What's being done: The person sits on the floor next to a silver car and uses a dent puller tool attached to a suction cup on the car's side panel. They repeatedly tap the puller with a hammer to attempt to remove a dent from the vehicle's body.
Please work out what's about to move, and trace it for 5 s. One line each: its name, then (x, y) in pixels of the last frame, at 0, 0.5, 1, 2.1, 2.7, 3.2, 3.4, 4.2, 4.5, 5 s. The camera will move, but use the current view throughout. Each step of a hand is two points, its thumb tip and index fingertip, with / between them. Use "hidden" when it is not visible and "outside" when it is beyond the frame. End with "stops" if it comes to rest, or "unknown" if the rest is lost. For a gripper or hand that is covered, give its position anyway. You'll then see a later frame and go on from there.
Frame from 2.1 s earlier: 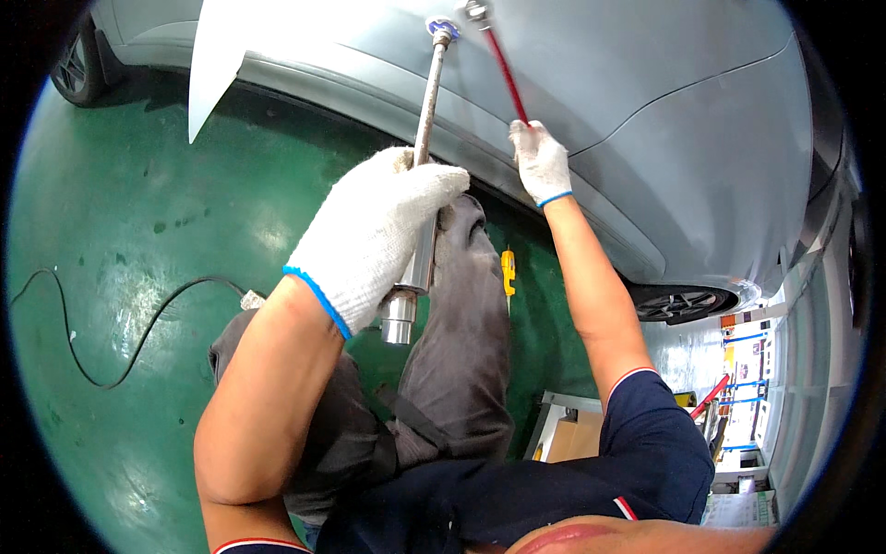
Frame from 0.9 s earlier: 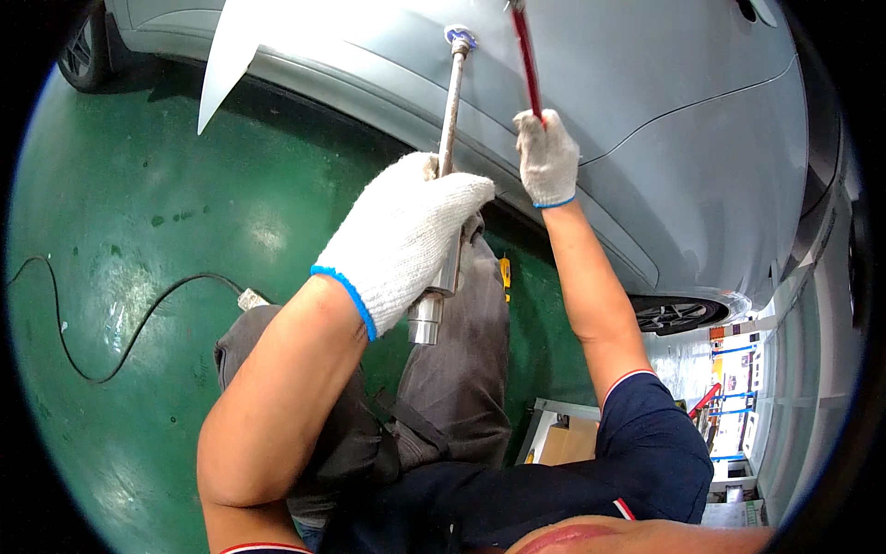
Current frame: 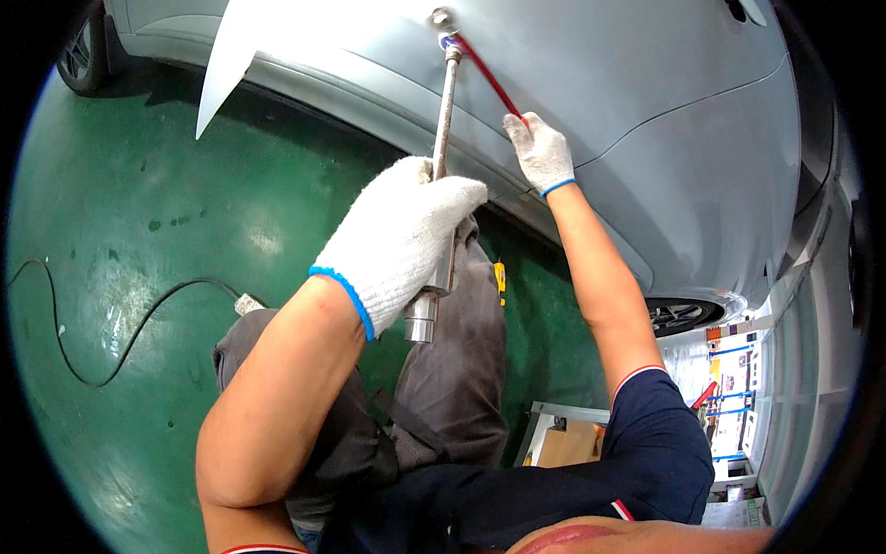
red-handled hammer: (485, 72) (486, 67) (529, 76) (490, 156) (448, 161) (443, 116) (439, 94) (439, 96) (428, 99) (452, 90)
metal slide hammer dent puller: (438, 188) (436, 188) (435, 188) (422, 157) (398, 154) (417, 160) stops
left hand: (479, 194)/(461, 206) (478, 193)/(461, 202) (478, 191)/(460, 202) (412, 141)/(434, 166) (402, 175)/(397, 176) (414, 181)/(414, 188) (419, 184)/(414, 190) (424, 183)/(416, 189) stops
right hand: (511, 113)/(520, 122) (514, 114)/(523, 119) (524, 123)/(525, 132) (488, 216)/(465, 230) (465, 219)/(441, 233) (449, 178)/(447, 185) (454, 152)/(453, 159) (469, 162)/(465, 165) (471, 154)/(463, 155) (477, 153)/(471, 158)

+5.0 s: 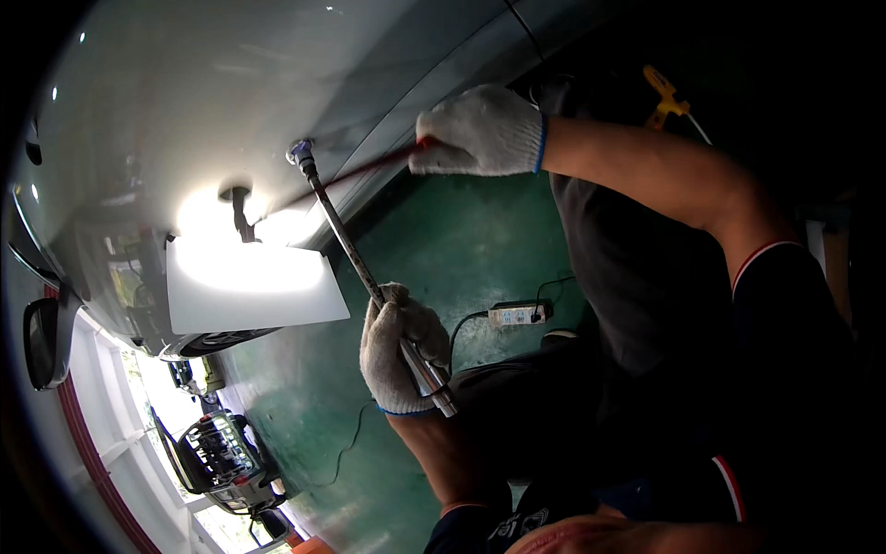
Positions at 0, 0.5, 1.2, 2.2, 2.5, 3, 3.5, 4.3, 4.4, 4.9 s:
red-handled hammer: (341, 179) (368, 157) (354, 134) (345, 191) (341, 141) (351, 148) (368, 184) (403, 106) (425, 107) (630, 104)
left hand: (385, 306)/(402, 290) (386, 307)/(401, 289) (395, 299)/(407, 285) (398, 300)/(411, 288) (399, 300)/(408, 290) (397, 299)/(409, 286) (398, 301)/(408, 289) (401, 298)/(413, 288) (401, 297)/(412, 290) (384, 264)/(400, 271)
right hand: (418, 157)/(440, 134) (443, 155)/(467, 139) (417, 142)/(449, 125) (394, 153)/(420, 120) (389, 144)/(419, 111) (408, 137)/(438, 110) (421, 134)/(453, 111) (466, 118)/(498, 112) (493, 116)/(519, 112) (680, 160)/(700, 165)

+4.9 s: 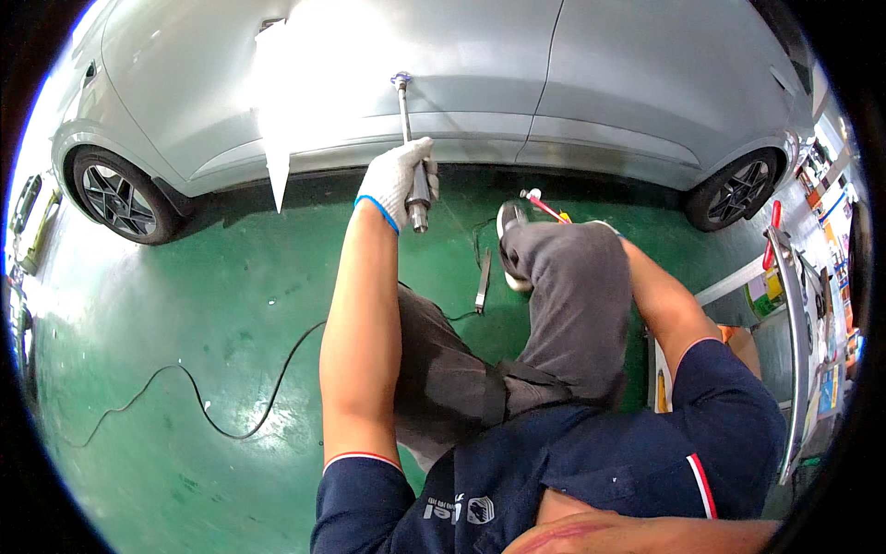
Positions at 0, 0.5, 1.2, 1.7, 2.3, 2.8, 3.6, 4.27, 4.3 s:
red-handled hammer: (550, 211) (525, 267) (526, 250) stops
metal slide hammer dent puller: (410, 152) (408, 157) (395, 171) (393, 167) (401, 167) (395, 183) (401, 174) (408, 189) (399, 180)
left hand: (427, 139)/(427, 152) (427, 151)/(427, 162) (418, 192)/(418, 198) (391, 116)/(393, 130) (419, 105)/(418, 118) (410, 126)/(414, 136) (414, 122)/(415, 134) (413, 128)/(410, 141) (414, 128)/(412, 142)
right hand: (567, 256)/(580, 265) (564, 334)/(569, 346) (460, 211)/(451, 226) (377, 211)/(373, 219) (374, 138)/(380, 139) (379, 216)/(375, 229) (388, 211)/(383, 228) (390, 164)/(384, 170) (389, 174)/(382, 184)

